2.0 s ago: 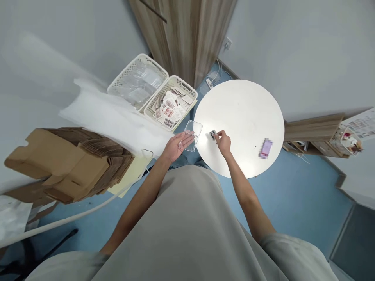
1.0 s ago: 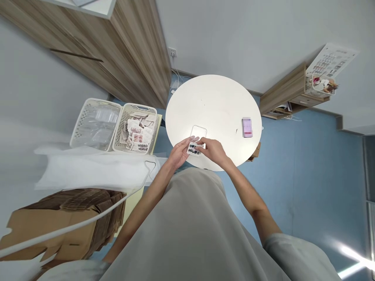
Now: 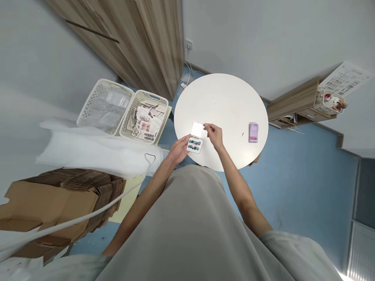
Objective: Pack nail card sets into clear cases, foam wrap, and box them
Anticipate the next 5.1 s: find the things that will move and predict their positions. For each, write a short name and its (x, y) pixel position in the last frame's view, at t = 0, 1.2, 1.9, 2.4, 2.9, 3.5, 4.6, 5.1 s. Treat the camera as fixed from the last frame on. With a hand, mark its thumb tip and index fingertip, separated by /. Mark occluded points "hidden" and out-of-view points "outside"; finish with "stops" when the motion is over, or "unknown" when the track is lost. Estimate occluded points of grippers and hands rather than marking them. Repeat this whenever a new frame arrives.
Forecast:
card of dark press-on nails: (195, 144) (201, 146) (194, 141) (190, 139) stops
white foam sheet: (101, 151) (101, 151) (101, 151) (101, 151) (101, 151) (92, 151) (92, 150) (88, 151)
left hand: (190, 137)/(194, 133) (198, 139)/(198, 133) (190, 144)/(189, 142) (187, 145)/(187, 141) (154, 156)/(155, 151) (132, 159)/(127, 153) (132, 161)/(134, 155) (131, 162)/(136, 160)
right hand: (205, 122)/(202, 127) (206, 146)/(206, 151) (197, 143)/(199, 149) (193, 143)/(193, 146) (169, 147)/(172, 147) (125, 161)/(130, 161) (132, 159)/(136, 158) (134, 158)/(137, 158)

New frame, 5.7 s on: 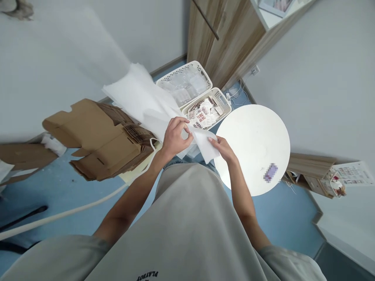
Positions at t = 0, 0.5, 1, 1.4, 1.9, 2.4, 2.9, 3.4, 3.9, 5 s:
clear plastic case: (222, 146) (222, 146) (222, 146) (222, 146) (222, 146) (222, 146) (222, 146) (222, 148) (232, 166) (228, 165)
card of dark press-on nails: (222, 146) (222, 146) (222, 146) (222, 146) (222, 146) (222, 146) (222, 146) (223, 149) (233, 167) hidden
white foam sheet: (173, 129) (223, 144) (266, 162) (265, 160) (252, 150) (245, 152) (242, 156) (237, 162) (237, 160) (242, 150)
left hand: (188, 134)/(190, 132) (246, 160)/(254, 146) (272, 161)/(266, 158) (275, 152)/(268, 152) (262, 144)/(254, 135) (229, 169)/(235, 162) (225, 163)/(231, 153) (218, 152)/(223, 145) (227, 168)/(232, 163) (228, 162)/(225, 162)
right hand: (208, 137)/(207, 141) (258, 159)/(250, 155) (289, 185)/(278, 171) (267, 170)/(264, 165) (257, 160)/(257, 158) (252, 157)/(253, 154) (244, 168)/(245, 168) (238, 181)/(237, 180) (239, 176)/(238, 176) (225, 166)/(222, 167)

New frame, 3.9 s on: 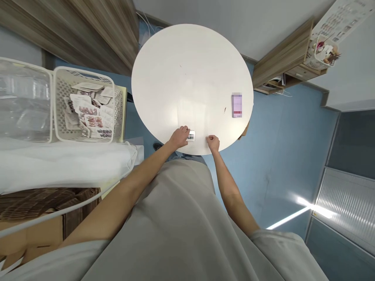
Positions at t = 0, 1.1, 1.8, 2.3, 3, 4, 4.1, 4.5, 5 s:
white foam sheet: (192, 125) (188, 111) (187, 109) (187, 109) (189, 113) (183, 104) (180, 106) (177, 107) (178, 109)
left hand: (187, 142)/(190, 132) (182, 136)/(182, 136) (180, 135)/(179, 137) (178, 135)/(182, 132) (180, 139)/(188, 133) (182, 137)/(184, 133) unknown
right hand: (207, 137)/(207, 137) (182, 142)/(182, 144) (190, 138)/(192, 139) (190, 137)/(193, 138) (191, 135)/(194, 138) (193, 134)/(190, 131) (193, 133)/(190, 131) (191, 129)/(190, 129) (191, 127)/(190, 125)

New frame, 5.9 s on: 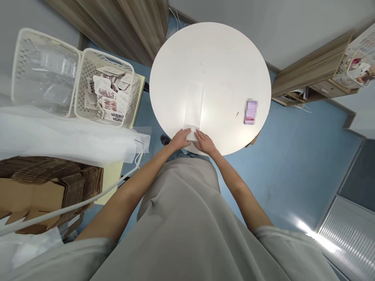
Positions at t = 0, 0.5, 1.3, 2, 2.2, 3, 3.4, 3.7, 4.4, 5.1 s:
white foam sheet: (193, 113) (193, 109) (193, 114) (193, 118) (192, 116) (193, 125) (192, 126) (191, 124) (189, 130) (165, 116)
left hand: (190, 141)/(193, 130) (189, 128)/(188, 129) (191, 137)/(194, 126) (189, 134)/(190, 132) (190, 129)/(187, 130) (187, 143)/(193, 133) (190, 134)/(189, 131) (190, 127)/(187, 128) (189, 134)/(185, 130) (166, 121)/(165, 116)
right hand: (195, 141)/(193, 133) (197, 124)/(197, 123) (195, 135)/(193, 125) (194, 134)/(194, 129) (196, 127)/(198, 123) (194, 142)/(192, 133) (194, 135)/(194, 129) (196, 125)/(195, 119) (194, 134)/(195, 135) (173, 121)/(174, 122)

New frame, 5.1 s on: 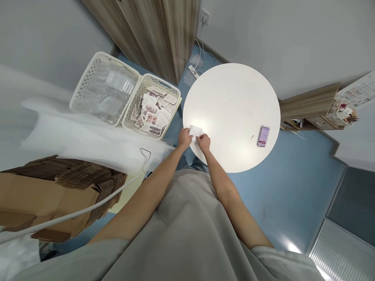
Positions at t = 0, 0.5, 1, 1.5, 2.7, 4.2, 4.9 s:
brown cardboard mailer box: (47, 203) (47, 203) (47, 203) (61, 196) outside (224, 139) (221, 139)
left hand: (192, 135)/(191, 131) (187, 136)/(186, 128) (94, 174)/(77, 168) (97, 194)/(96, 189) (10, 269)/outside (220, 158)/(224, 156) (210, 156)/(214, 149)
right hand: (198, 136)/(199, 137) (199, 135)/(200, 136) (109, 152)/(116, 150) (76, 194)/(87, 191) (59, 205)/(82, 199) (245, 156)/(242, 157) (262, 133)/(259, 132)

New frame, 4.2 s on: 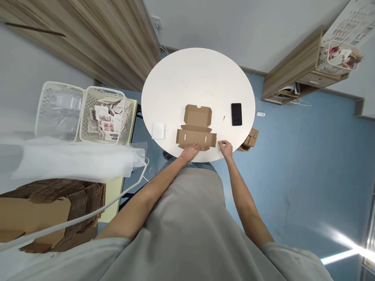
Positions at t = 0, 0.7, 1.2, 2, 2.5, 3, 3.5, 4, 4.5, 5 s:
left hand: (194, 150)/(201, 147) (183, 150)/(187, 143) (179, 147)/(185, 141) (179, 144)/(184, 134) (179, 138)/(183, 131) (188, 141)/(185, 138) (184, 141)/(183, 140) (184, 141)/(185, 140) stops
right hand: (220, 141)/(219, 142) (233, 111)/(232, 111) (206, 126)/(207, 119) (198, 150)/(201, 130) (197, 149)/(202, 129) (198, 149)/(201, 129) (199, 149)/(202, 130) (213, 143)/(213, 144) (208, 139)/(208, 141) (209, 140)/(209, 140)

